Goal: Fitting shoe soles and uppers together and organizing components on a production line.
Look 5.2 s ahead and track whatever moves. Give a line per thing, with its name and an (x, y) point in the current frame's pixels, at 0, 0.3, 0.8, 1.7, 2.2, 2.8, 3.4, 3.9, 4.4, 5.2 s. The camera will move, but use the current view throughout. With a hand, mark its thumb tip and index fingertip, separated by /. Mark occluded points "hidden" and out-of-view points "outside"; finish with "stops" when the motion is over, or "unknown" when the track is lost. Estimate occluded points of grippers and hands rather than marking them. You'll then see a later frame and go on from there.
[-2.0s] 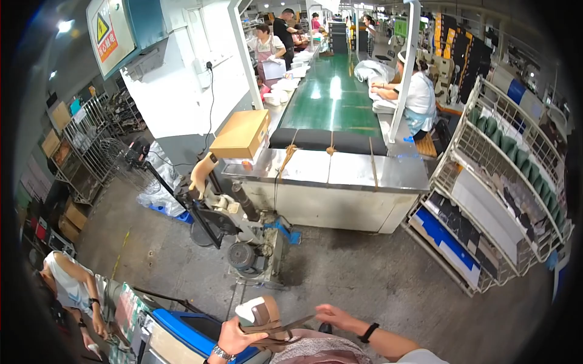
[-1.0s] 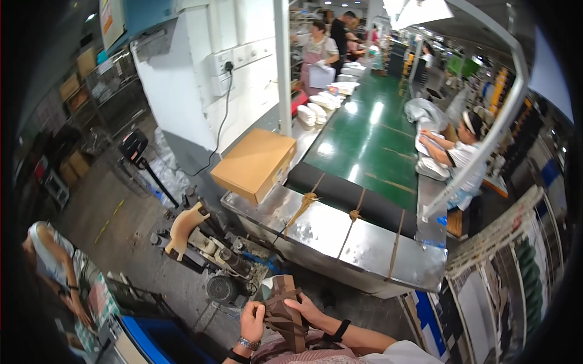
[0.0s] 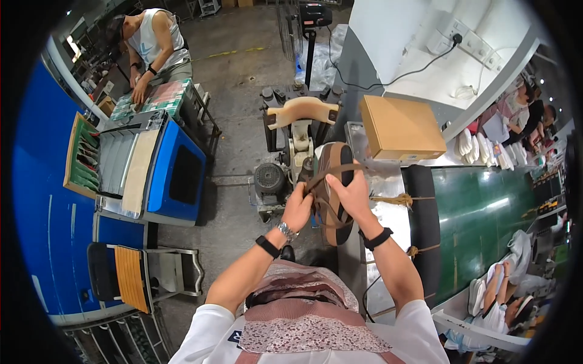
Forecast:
brown lace-up shoe: (334, 193) (328, 191) (331, 184) (321, 192) (293, 263) (300, 263) (389, 237) (396, 240) stops
green shoe last: hidden hidden hidden hidden (315, 189) (354, 213) (386, 290) (379, 294) (380, 289) (380, 289)
left hand: (310, 195)/(310, 190) (308, 192)/(311, 184) (317, 193)/(323, 186) (302, 196)/(324, 197) (281, 263)/(286, 255) (295, 262)/(282, 264) (371, 249)/(376, 235) (360, 290)/(360, 289) (353, 290)/(354, 289) (348, 290)/(350, 288)
right hand: (329, 177)/(345, 162) (319, 171)/(340, 163) (317, 176)/(339, 152) (311, 197)/(344, 173) (343, 185)/(319, 186) (358, 229)/(355, 200) (381, 292)/(392, 288) (374, 292)/(386, 288) (375, 288)/(386, 283) unknown

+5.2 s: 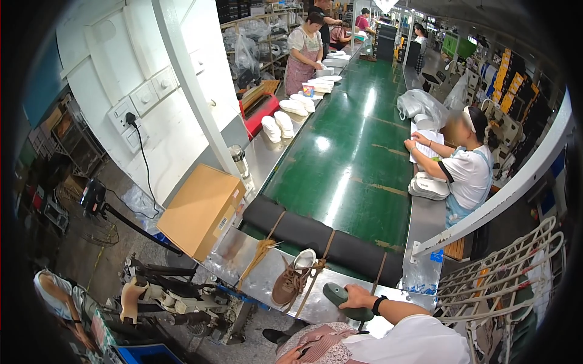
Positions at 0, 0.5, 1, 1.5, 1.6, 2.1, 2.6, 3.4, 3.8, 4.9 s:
green shoe last: (347, 301) (347, 301) (346, 301) (346, 302) (346, 302) (346, 301) (348, 302) (330, 291) (333, 293) (343, 298)
left hand: (303, 349)/(308, 342) (301, 350)/(306, 343) (299, 349)/(303, 343) (297, 350)/(301, 343) (297, 350)/(301, 344) (295, 351)/(299, 345) (302, 350)/(304, 346) outside outside outside

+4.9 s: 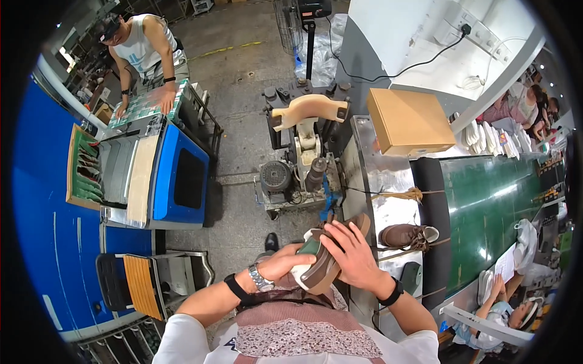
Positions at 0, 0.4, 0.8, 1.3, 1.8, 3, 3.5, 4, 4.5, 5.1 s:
brown lace-up shoe: (407, 237) (407, 237) (407, 237) (407, 237) (407, 237) (407, 237) (407, 237) (407, 237) (438, 219) (478, 250)
brown lace-up shoe: (330, 257) (348, 222) (339, 192) (329, 195) (329, 195) (258, 258) (353, 254) (378, 248) (411, 228) (467, 247)
green shoe last: (312, 248) (342, 197) hidden hidden hidden (322, 206) (461, 278) (429, 295) (432, 277) (417, 317)
left hand: (312, 253)/(320, 253) (330, 230)/(316, 218) (326, 185)/(335, 189) (306, 203)/(317, 204) (307, 178)/(331, 176) (254, 253)/(257, 246) (356, 259)/(358, 240) (391, 254)/(390, 234) (424, 237)/(427, 217) (426, 269)/(427, 263)
right hand: (335, 264)/(324, 234) (345, 240)/(362, 206) (333, 178)/(359, 149) (313, 190)/(345, 159) (315, 188)/(342, 164) (306, 197)/(307, 175) (422, 278)/(443, 270) (403, 294)/(419, 289) (400, 274)/(411, 273) (386, 288)/(391, 286)

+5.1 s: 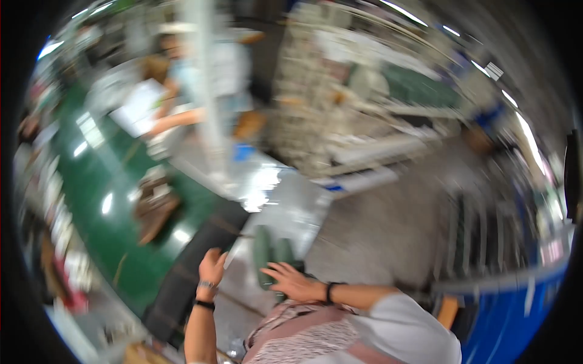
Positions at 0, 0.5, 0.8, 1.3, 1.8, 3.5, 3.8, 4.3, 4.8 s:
green shoe last: (263, 255) (259, 255) (284, 260) (375, 244) (439, 237) (459, 265) stops
green shoe last: (284, 258) (280, 262) (309, 264) (391, 263) (435, 266) (453, 276) stops
left hand: (223, 254)/(215, 251) (250, 263)/(258, 266) (277, 265)/(282, 268) (368, 254)/(362, 246) (432, 240)/(428, 235) (453, 268)/(457, 264) stops
right hand: (281, 290)/(274, 285) (271, 291)/(281, 273) (306, 289)/(299, 272) (398, 268)/(387, 267) (439, 268)/(427, 275) (450, 274)/(453, 283) stops

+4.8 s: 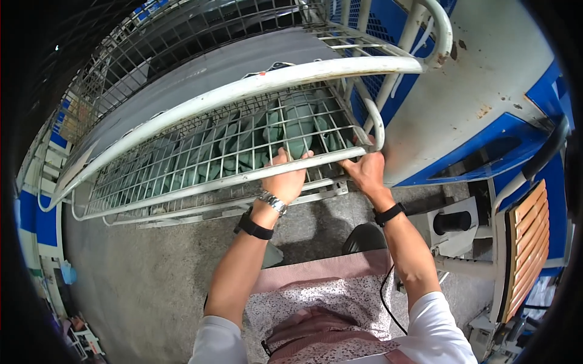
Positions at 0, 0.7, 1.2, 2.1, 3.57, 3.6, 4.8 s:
green shoe last: (298, 130) (294, 127) (296, 121) (283, 142) hidden hidden hidden
green shoe last: (335, 141) (333, 126) (336, 132) (336, 131) hidden hidden hidden
left hand: (307, 156)/(294, 154) (266, 168)/(256, 164) (301, 151)/(290, 157) (252, 177)/(242, 163) outside outside (392, 363)/(383, 349)
right hand: (338, 158)/(356, 138) (338, 151)/(354, 137) (343, 155)/(357, 140) (344, 151)/(358, 131) outside outside outside

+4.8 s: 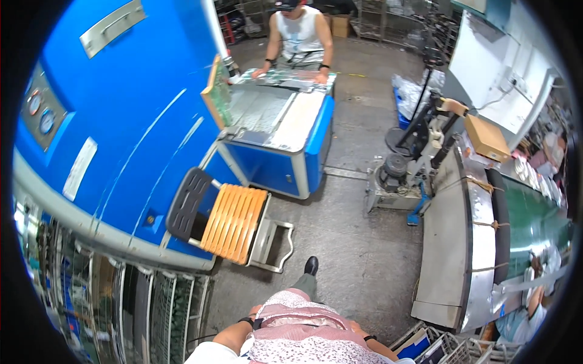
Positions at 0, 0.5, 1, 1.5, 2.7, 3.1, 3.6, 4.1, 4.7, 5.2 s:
left hand: (267, 308)/(262, 307) (280, 252)/(276, 251) (290, 185)/(287, 178) (273, 156)/(276, 152) (286, 162)/(290, 156) (283, 201)/(292, 192) (282, 203)/(291, 196) stops
right hand: (341, 325)/(340, 321) (346, 284)/(346, 286) (326, 254)/(328, 254) (287, 225)/(287, 225) (265, 227)/(269, 231) (268, 208)/(273, 211) (246, 204)/(252, 205) (247, 205)/(253, 204) unknown

